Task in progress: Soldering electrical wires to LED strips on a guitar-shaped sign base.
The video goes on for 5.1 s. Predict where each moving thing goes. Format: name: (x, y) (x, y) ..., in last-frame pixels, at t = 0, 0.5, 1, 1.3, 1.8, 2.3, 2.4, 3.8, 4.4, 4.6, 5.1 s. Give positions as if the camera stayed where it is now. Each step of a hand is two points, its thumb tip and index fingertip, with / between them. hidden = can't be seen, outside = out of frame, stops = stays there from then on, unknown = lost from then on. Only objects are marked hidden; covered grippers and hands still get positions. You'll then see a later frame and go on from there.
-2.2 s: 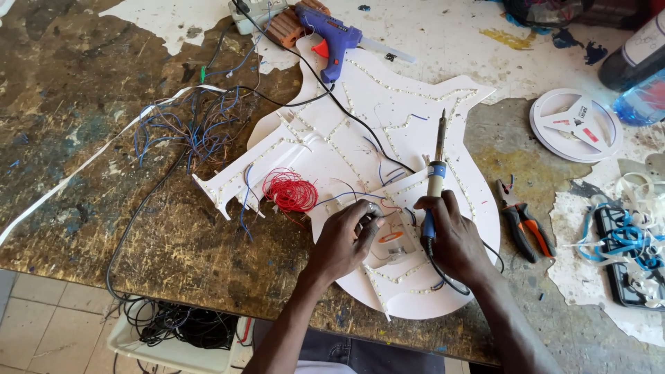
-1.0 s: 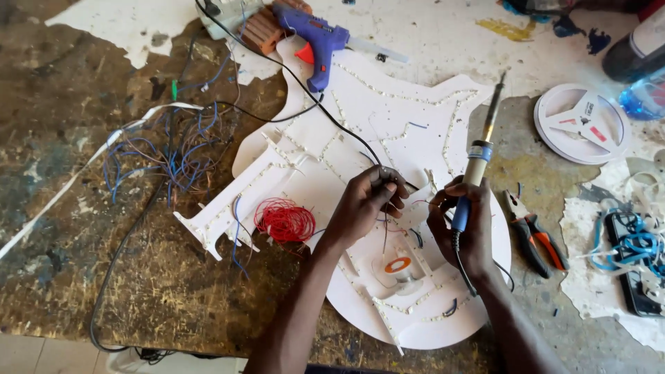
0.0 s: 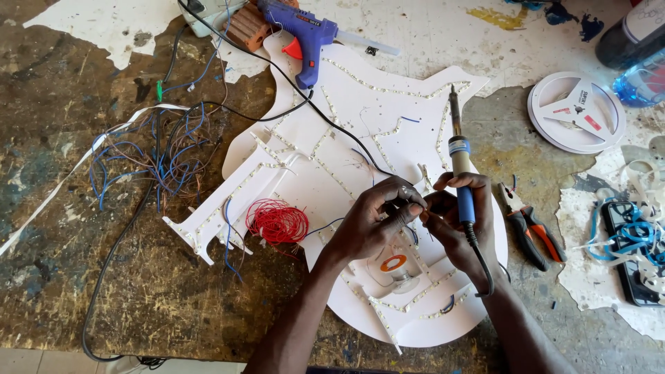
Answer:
soldering iron with blue and grey handle: (460, 155) (466, 159) (466, 163) (470, 162) (463, 166) (453, 168) (450, 169) (469, 165) (458, 169) stops
right hand: (423, 216)/(451, 184) (431, 207)/(460, 196) (428, 205)/(453, 206) (430, 201)/(452, 205) (435, 201)/(452, 207) (435, 204)/(443, 208) (435, 205)/(442, 208) (441, 202)/(459, 204) (437, 205)/(449, 209) stops

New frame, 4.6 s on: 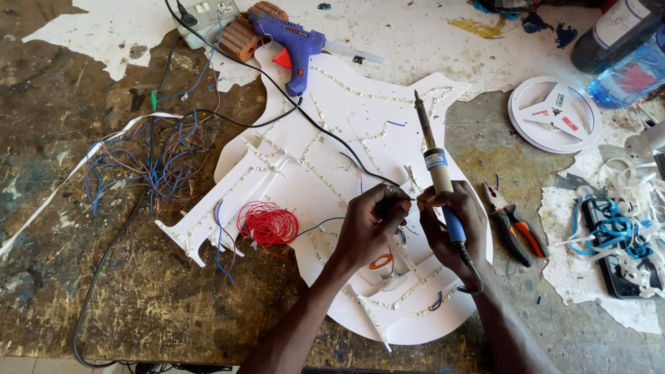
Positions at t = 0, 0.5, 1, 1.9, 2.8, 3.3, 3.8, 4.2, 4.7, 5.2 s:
soldering iron with blue and grey handle: (437, 166) (438, 167) (439, 166) (434, 168) (420, 174) (420, 174) (424, 172) (430, 173) (436, 165) (422, 176)
thin wire with small metal connector: (409, 199) (405, 196) (403, 199) (401, 204) (403, 207) (405, 209) (410, 212) (409, 214) (395, 201) (397, 207)
left hand: (408, 205)/(409, 206) (403, 200)/(402, 200) (405, 200)/(404, 199) (410, 204)/(410, 202) (399, 205)/(406, 205) (403, 209)/(406, 209) (408, 210)/(408, 208) (403, 207)/(405, 206) (395, 200)/(397, 203) (402, 207)/(401, 208)
right hand: (421, 200)/(431, 205) (420, 200)/(428, 205) (421, 198)/(429, 204) (423, 205)/(429, 206) (420, 209)/(419, 204) (421, 211)/(422, 208) (418, 211)/(425, 201) (419, 208)/(433, 196) (414, 206)/(427, 205) (414, 210)/(418, 213)

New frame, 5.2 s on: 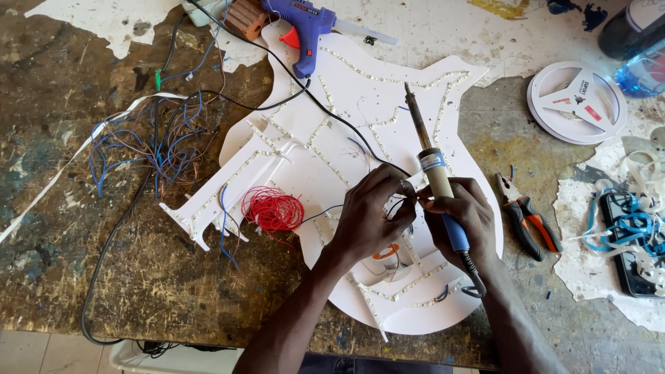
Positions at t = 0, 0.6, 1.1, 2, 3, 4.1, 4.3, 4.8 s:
soldering iron with blue and grey handle: (433, 166) (449, 158) (451, 161) (448, 160) (446, 160) (480, 170) (515, 173) (493, 210)
thin wire with small metal connector: (406, 197) (410, 205) (412, 200) (412, 198) (419, 201) (355, 220) (389, 219) (361, 204)
left hand: (411, 198)/(411, 198) (418, 206)/(418, 206) (417, 202)/(413, 204) (412, 198)/(415, 194) (417, 200)/(419, 199) (367, 216)/(368, 216) (384, 220)/(386, 219) (366, 201)/(361, 203)
right hand: (424, 201)/(429, 204) (437, 193)/(451, 188) (426, 201)/(445, 207) (435, 196)/(445, 196) (431, 199)/(444, 202) (514, 201)/(501, 168) (564, 194)/(537, 174) (541, 206)/(513, 209)

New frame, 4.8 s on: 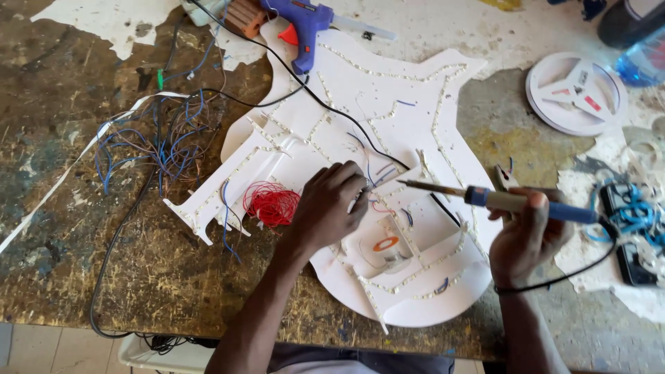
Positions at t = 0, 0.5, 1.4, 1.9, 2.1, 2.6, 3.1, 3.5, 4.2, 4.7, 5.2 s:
soldering iron with blue and grey handle: (492, 199) (484, 202) (486, 203) (484, 205) (480, 205) (471, 207) stops
thin wire with small metal connector: (362, 194) (374, 200) (389, 203) (373, 201) (375, 202) (375, 200) (375, 198) (375, 197) (374, 199) stops
left hand: (366, 192)/(361, 194) (365, 199)/(361, 210) (375, 212)/(375, 211) (365, 212)/(367, 212) (367, 209)/(367, 211) (368, 206)/(364, 211) (371, 204)/(366, 210) (370, 205)/(365, 208) (370, 206)/(366, 209) stops
right hand: (540, 194)/(513, 198) (530, 198)/(506, 207) (528, 202)/(504, 203) (528, 197)/(504, 200) (521, 197)/(500, 202) (511, 195)/(489, 203) (508, 194)/(484, 203) (506, 197)/(487, 207) stops

